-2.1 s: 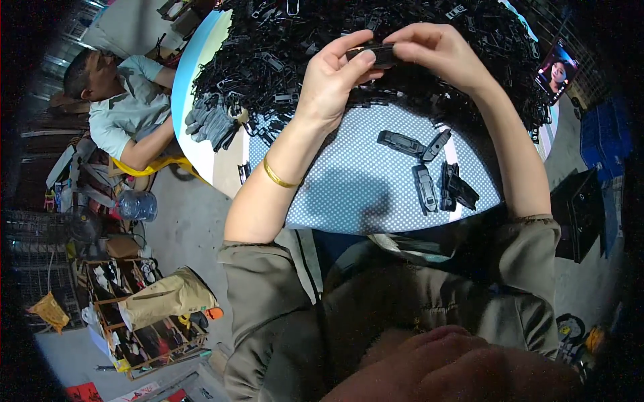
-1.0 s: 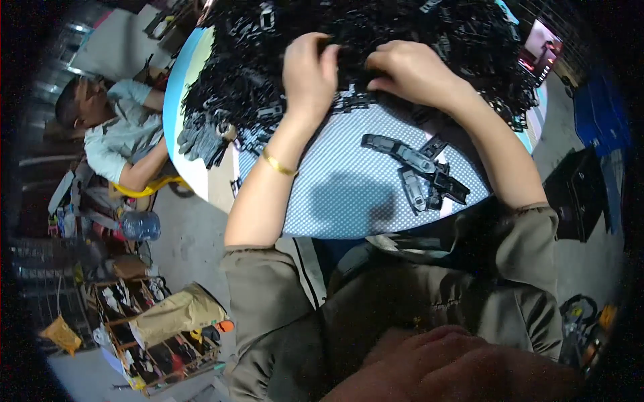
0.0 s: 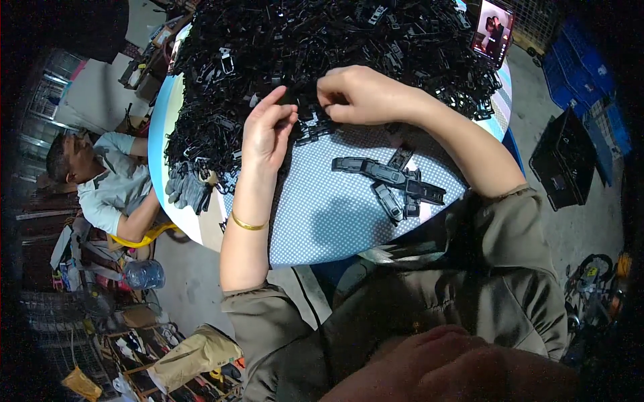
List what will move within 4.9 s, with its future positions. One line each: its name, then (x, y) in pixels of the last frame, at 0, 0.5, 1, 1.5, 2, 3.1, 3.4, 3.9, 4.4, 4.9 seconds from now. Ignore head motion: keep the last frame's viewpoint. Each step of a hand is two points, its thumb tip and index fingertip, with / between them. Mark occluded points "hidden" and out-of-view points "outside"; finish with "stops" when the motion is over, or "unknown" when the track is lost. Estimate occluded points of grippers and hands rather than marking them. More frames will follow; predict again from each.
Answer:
black plastic buckle: (289, 100) (295, 101) (325, 96) (310, 100) (310, 100) (350, 134) (325, 103) (317, 89) (306, 91) (370, 158)
left hand: (283, 104)/(280, 88) (274, 89)/(289, 92) (312, 103)/(313, 90) (293, 98)/(309, 91) (294, 96)/(311, 86) (344, 124)/(351, 118) (307, 104)/(319, 94) (298, 97)/(309, 86) (295, 93)/(294, 75) (371, 165)/(376, 149)
right hand: (334, 110)/(333, 104) (312, 92)/(306, 80) (330, 102)/(329, 88) (311, 91)/(300, 71) (317, 99)/(306, 86) (363, 63)/(358, 50) (331, 69)/(318, 51) (315, 102)/(303, 82) (316, 89)/(305, 79) (359, 104)/(357, 92)

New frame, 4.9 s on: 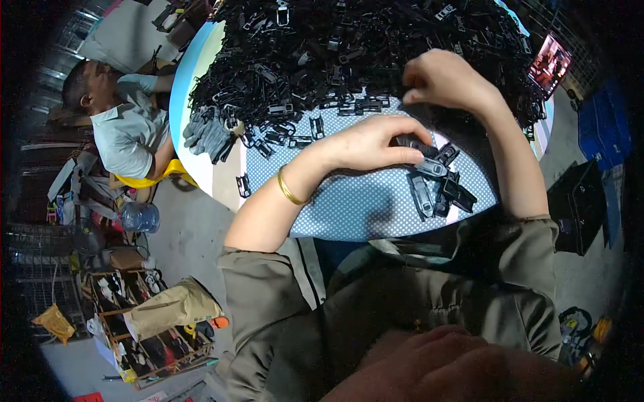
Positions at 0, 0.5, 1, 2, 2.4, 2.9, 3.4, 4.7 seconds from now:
black plastic buckle: hidden hidden hidden (361, 59) (362, 60) (364, 60) (310, 38) (305, 33)
left hand: (415, 154)/(421, 140) (371, 82)/(382, 68) (371, 111)/(368, 85) (348, 57)/(357, 48) (349, 57)/(359, 49) (353, 56)/(361, 42) (283, 43)/(291, 34) (279, 40)/(285, 32)
right hand: (413, 92)/(413, 79) (407, 98)/(397, 88) (389, 60)/(388, 46) (383, 62)/(375, 46) (390, 65)/(381, 51) (380, 69)/(367, 55) (377, 121)/(370, 101) (351, 38)/(351, 24)

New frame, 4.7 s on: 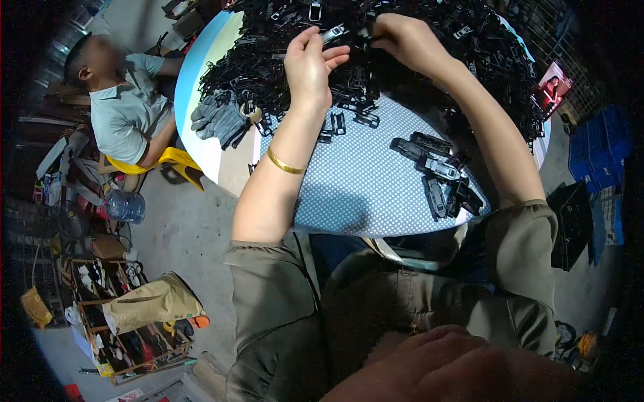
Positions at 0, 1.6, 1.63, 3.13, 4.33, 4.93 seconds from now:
black plastic buckle: (333, 33) (407, 67) (417, 77) (415, 191) stops
black plastic buckle: hidden hidden hidden (363, 79) (398, 81) (398, 84)
left hand: (313, 34)/(316, 29) (405, 78)/(403, 54) (409, 83)/(409, 59) (377, 71)/(378, 65) (392, 82)/(392, 73) (397, 89)/(397, 75)
right hand: (377, 45)/(380, 32) (425, 64)/(412, 55) (435, 54)/(420, 47) (413, 115)/(412, 104) (410, 70)/(408, 68) (406, 80)/(405, 73)

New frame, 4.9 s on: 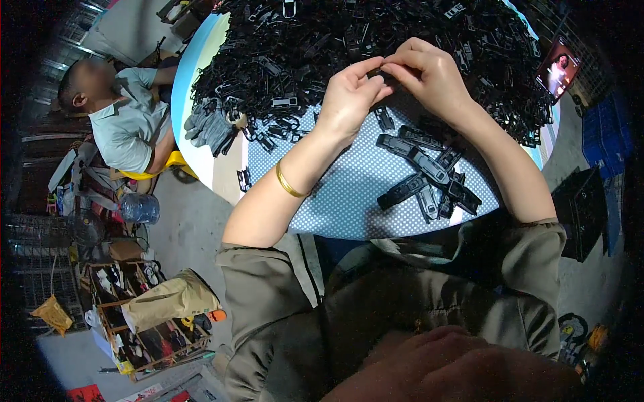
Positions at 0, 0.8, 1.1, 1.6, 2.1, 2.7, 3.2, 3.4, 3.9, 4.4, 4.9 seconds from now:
black plastic buckle: (384, 73) (383, 65) (384, 64) (391, 91) (383, 66) (390, 70) (382, 64) (416, 104) (401, 168) stops
left hand: (381, 80)/(382, 64) (373, 67)/(372, 49) (377, 66)/(376, 45) (395, 87)/(398, 73) (366, 65)/(376, 57) (370, 66)/(374, 57) (377, 65)/(375, 42) (401, 107)/(412, 86) (385, 132)/(401, 118) (394, 86)/(398, 77) (385, 82)/(386, 71)
right hand: (389, 69)/(388, 61) (403, 63)/(391, 55) (400, 61)/(391, 53) (396, 35)/(381, 27) (389, 34)/(381, 10) (400, 79)/(387, 55) (403, 71)/(389, 55) (438, 104)/(424, 91) (433, 111)/(428, 99) (423, 41)/(418, 31) (410, 46)/(405, 26)

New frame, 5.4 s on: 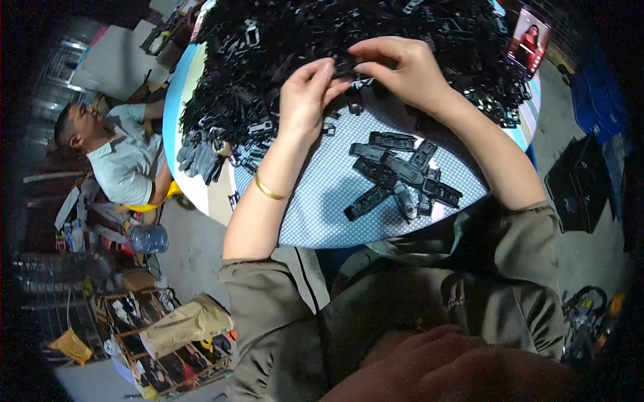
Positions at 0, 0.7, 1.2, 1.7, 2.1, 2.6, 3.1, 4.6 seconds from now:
black plastic buckle: (344, 66) (337, 76) (326, 74) (329, 72) (346, 68) (349, 72) (350, 73) (356, 80)
left hand: (326, 65)/(330, 59) (337, 72)/(335, 58) (321, 69)/(323, 59) (310, 74)/(317, 64) (327, 76)/(328, 67) (328, 77)/(335, 65) (328, 77)/(335, 67) (344, 76)/(352, 63)
right hand: (362, 66)/(354, 48) (357, 80)/(344, 57) (378, 82)/(385, 69) (372, 100)/(367, 88) (363, 68)/(357, 49) (361, 63)/(374, 71) (361, 66)/(356, 61) (355, 62)/(351, 63)

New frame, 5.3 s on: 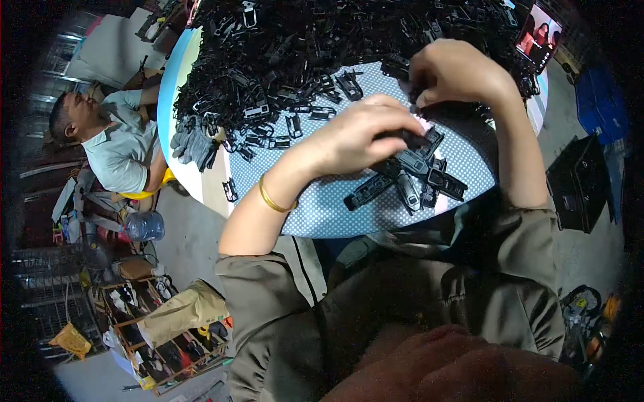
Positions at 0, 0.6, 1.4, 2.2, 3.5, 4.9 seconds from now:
black plastic buckle: hidden (340, 73) (341, 37) (344, 61) (346, 65) (404, 111)
left hand: (401, 148)/(418, 129) (332, 78)/(336, 63) (332, 51)/(327, 35) (333, 60)/(339, 45) (329, 61)/(343, 51) (393, 124)/(412, 96)
right hand: (426, 97)/(418, 75) (408, 7)/(408, 6) (379, 35)/(369, 23) (364, 66)/(349, 57) (357, 71)/(340, 50) (397, 27)/(400, 29)

